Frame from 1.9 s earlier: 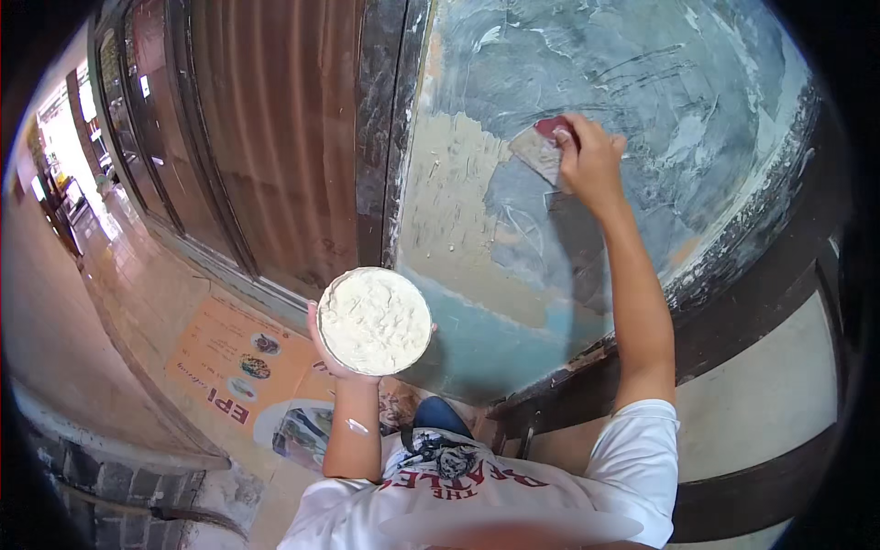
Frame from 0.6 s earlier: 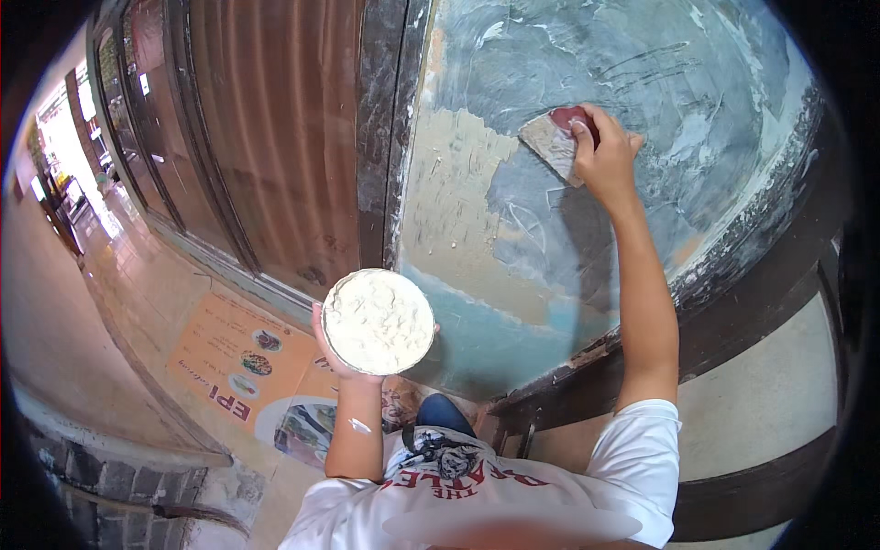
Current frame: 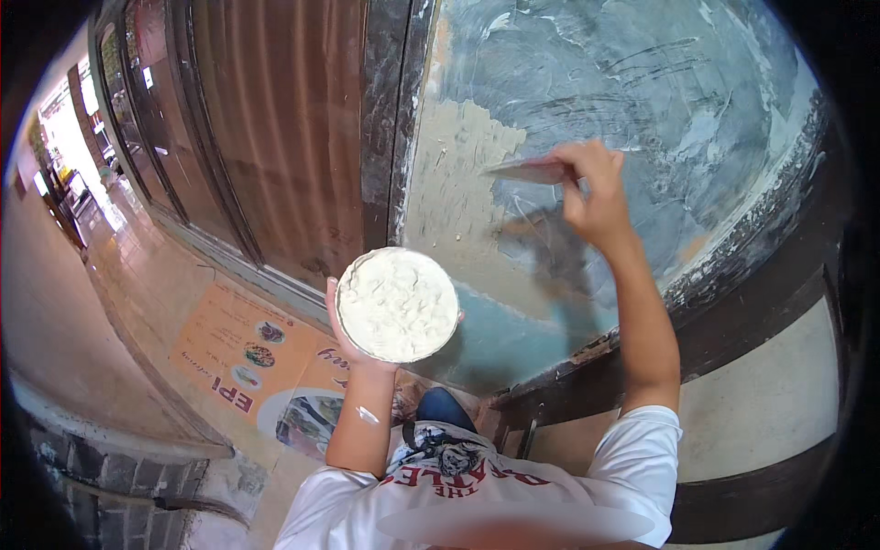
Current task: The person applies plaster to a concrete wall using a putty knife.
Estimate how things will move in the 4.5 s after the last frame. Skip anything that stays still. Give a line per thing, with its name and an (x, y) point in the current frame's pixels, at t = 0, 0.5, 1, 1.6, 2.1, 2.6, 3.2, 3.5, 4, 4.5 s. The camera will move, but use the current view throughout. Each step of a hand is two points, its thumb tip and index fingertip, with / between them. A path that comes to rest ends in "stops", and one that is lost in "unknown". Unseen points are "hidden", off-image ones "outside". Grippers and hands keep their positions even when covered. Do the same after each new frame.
round tub of white plaster: (397, 305) (412, 295) (418, 295) (411, 294) (409, 290) (405, 279) (406, 271) (404, 272) (402, 273) (399, 279)
red-handled putty knife: (533, 169) (506, 255) (505, 256) (488, 261) (553, 182) (556, 152) (546, 155) (546, 156) (545, 150) (553, 142)
left hand: (326, 284)/(377, 252) (330, 262)/(387, 228) (340, 260)/(396, 229) (335, 262)/(394, 231) (337, 264)/(391, 234) (338, 254)/(391, 227) (339, 247)/(392, 221) unknown
right hand: (558, 179)/(553, 159) (522, 294)/(518, 282) (520, 297)/(517, 288) (511, 296)/(508, 295) (574, 186)/(570, 171) (579, 139)/(581, 124) (567, 143)/(568, 127) (573, 143)/(572, 126) (567, 140)/(568, 124) (577, 130)/(578, 113)

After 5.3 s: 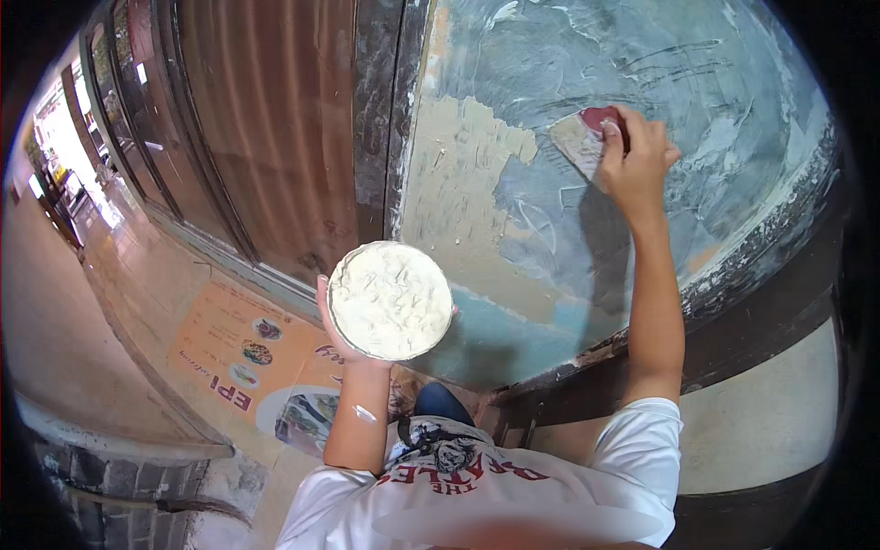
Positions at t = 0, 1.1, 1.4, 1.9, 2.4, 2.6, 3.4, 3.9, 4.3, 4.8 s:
round tub of white plaster: (390, 301) (410, 317) (403, 318) (429, 331) (443, 299) (457, 295) (489, 313) (490, 316) (440, 301) (403, 266)
red-handled putty knife: (583, 139) (506, 269) (522, 290) (507, 312) (540, 283) (550, 280) (559, 282) (567, 274) (569, 226) (574, 177)
left hand: (320, 280)/(374, 246) (339, 283)/(402, 257) (334, 284)/(400, 260) (377, 292)/(432, 279) (374, 259)/(440, 240) (389, 248)/(453, 232) (424, 266)/(487, 251) (428, 277)/(489, 257) (379, 273)/(434, 250) (347, 241)/(397, 219)
right hand: (609, 127)/(608, 109) (525, 299)/(515, 290) (552, 272)/(548, 262) (518, 285)/(509, 282) (577, 296)/(573, 285) (574, 303)/(567, 292) (573, 309)/(564, 302) (592, 295)/(593, 286) (586, 233)/(594, 224) (593, 176)/(601, 164)

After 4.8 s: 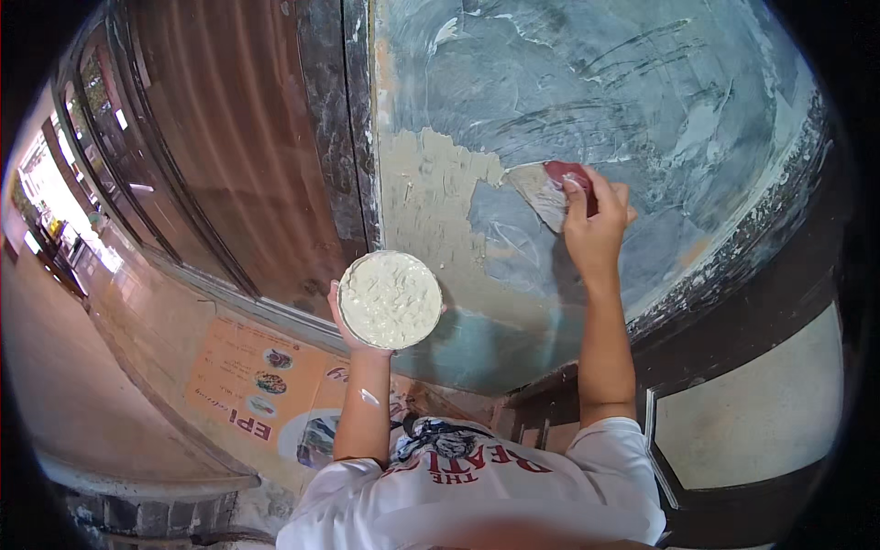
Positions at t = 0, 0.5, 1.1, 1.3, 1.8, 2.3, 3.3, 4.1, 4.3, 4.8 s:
round tub of white plaster: (389, 300) (393, 296) (392, 296) (392, 297) (391, 298) (388, 299) (388, 301) (447, 301) (460, 304) (495, 327)
red-handled putty knife: (547, 190) (548, 188) (547, 176) (539, 192) (538, 190) (545, 176) (566, 165) (559, 231) (556, 257) (573, 286)
right hand: (567, 186)/(575, 171) (570, 178)/(576, 159) (565, 173)/(570, 156) (562, 178)/(567, 160) (560, 179)/(565, 162) (563, 172)/(568, 156) (588, 159)/(597, 144) (583, 236)/(577, 223) (578, 286)/(568, 274) (578, 325)/(575, 315)

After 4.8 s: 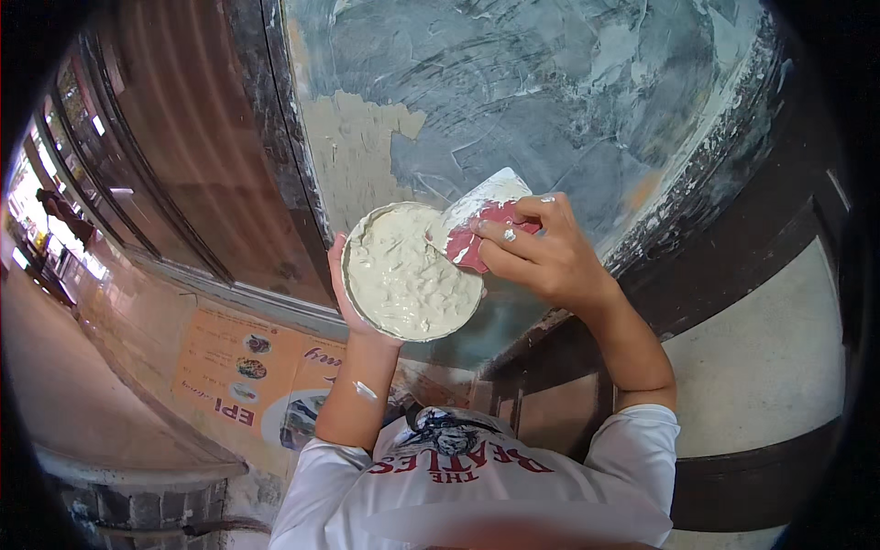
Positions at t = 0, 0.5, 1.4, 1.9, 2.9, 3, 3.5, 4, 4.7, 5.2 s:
round tub of white plaster: (413, 271) (417, 276) (380, 253) (373, 248) (366, 248) (366, 248) (368, 246) (383, 257) (407, 277) (411, 282)
red-handled putty knife: (484, 220) (484, 220) (467, 138) (461, 134) (481, 122) (470, 135) (471, 152) (474, 214) (479, 239) (479, 245)
left hand: (334, 235)/(396, 206) (341, 242)/(403, 213) (317, 229)/(370, 201) (314, 223)/(367, 199) (307, 222)/(362, 197) unknown
right hand: (497, 263)/(488, 250) (514, 240)/(504, 229) (486, 123)/(487, 110) (482, 124)/(483, 112) (497, 115)/(498, 101) (489, 125)/(489, 112) (507, 153)/(496, 138) (492, 247)/(483, 234) (494, 277)/(487, 269) (493, 287)/(488, 276)

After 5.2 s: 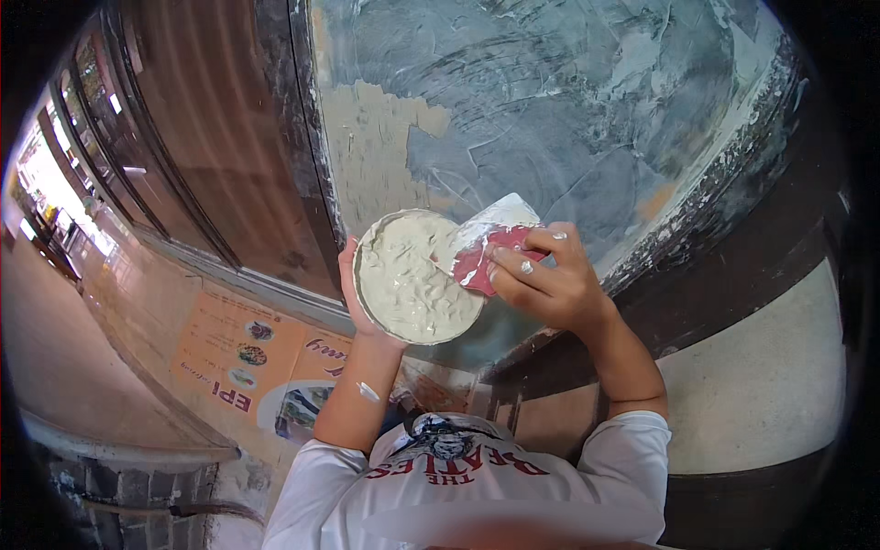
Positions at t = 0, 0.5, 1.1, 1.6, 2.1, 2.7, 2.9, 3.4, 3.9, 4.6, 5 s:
round tub of white plaster: (419, 276) (417, 279) (418, 278) (410, 279) (400, 277) (393, 281) (395, 282) (394, 285) (390, 282) (411, 292) (412, 284)
red-handled putty knife: (491, 243) (490, 243) (492, 234) (494, 141) (485, 137) (490, 126) (485, 137) (481, 139) (473, 220) (469, 241) (469, 238)
left hand: (346, 237)/(409, 213) (344, 242)/(408, 218) (349, 243)/(410, 219) (344, 248)/(400, 223) (335, 248)/(391, 224) (328, 253)/(384, 226) (328, 254)/(383, 228) (326, 257)/(383, 229) (317, 255)/(377, 223) (339, 258)/(398, 230) (342, 251)/(399, 226)
right hand: (502, 286)/(498, 275) (501, 284)/(499, 272) (518, 263)/(510, 249) (512, 132)/(514, 116) (507, 128)/(506, 110) (511, 120)/(510, 102) (508, 124)/(507, 107) (505, 129)/(503, 113) (501, 241)/(491, 228) (490, 287)/(485, 279) (502, 267)/(491, 258)

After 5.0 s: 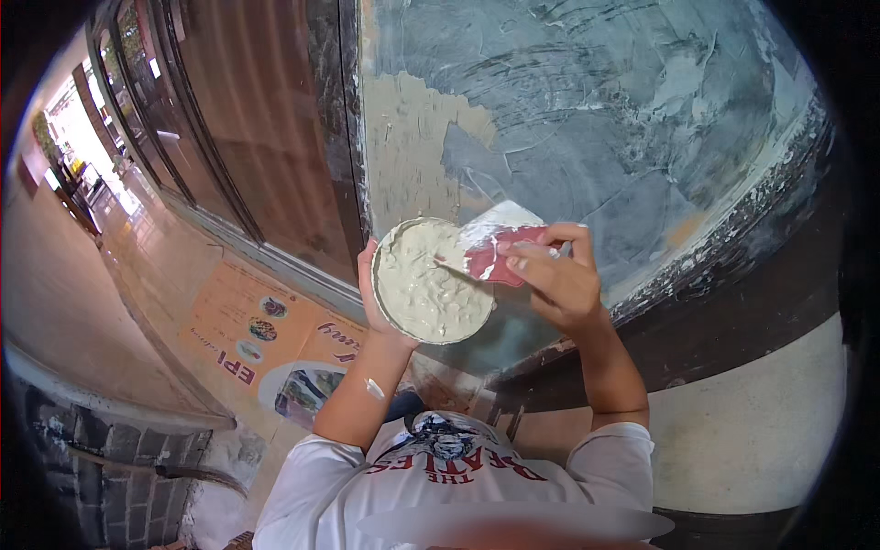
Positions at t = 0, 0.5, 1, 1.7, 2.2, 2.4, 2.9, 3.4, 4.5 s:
round tub of white plaster: (433, 280) (426, 258) (418, 239) (406, 248) stops
red-handled putty knife: (495, 242) (538, 152) (529, 151) (530, 149) (550, 142) (525, 160) (496, 185) (476, 214) (547, 168)
left hand: (367, 239)/(428, 221) (367, 223)/(422, 206) (363, 207)/(415, 192) (351, 215)/(404, 200) (346, 219)/(397, 204) (345, 220)/(394, 202) (343, 207)/(402, 190) stops
right hand: (524, 276)/(515, 265) (559, 146)/(565, 130) (552, 148)/(556, 128) (550, 144)/(554, 129) (568, 134)/(575, 121) (549, 148)/(552, 134) (533, 206)/(518, 190) (478, 258)/(473, 244) (572, 162)/(578, 147)

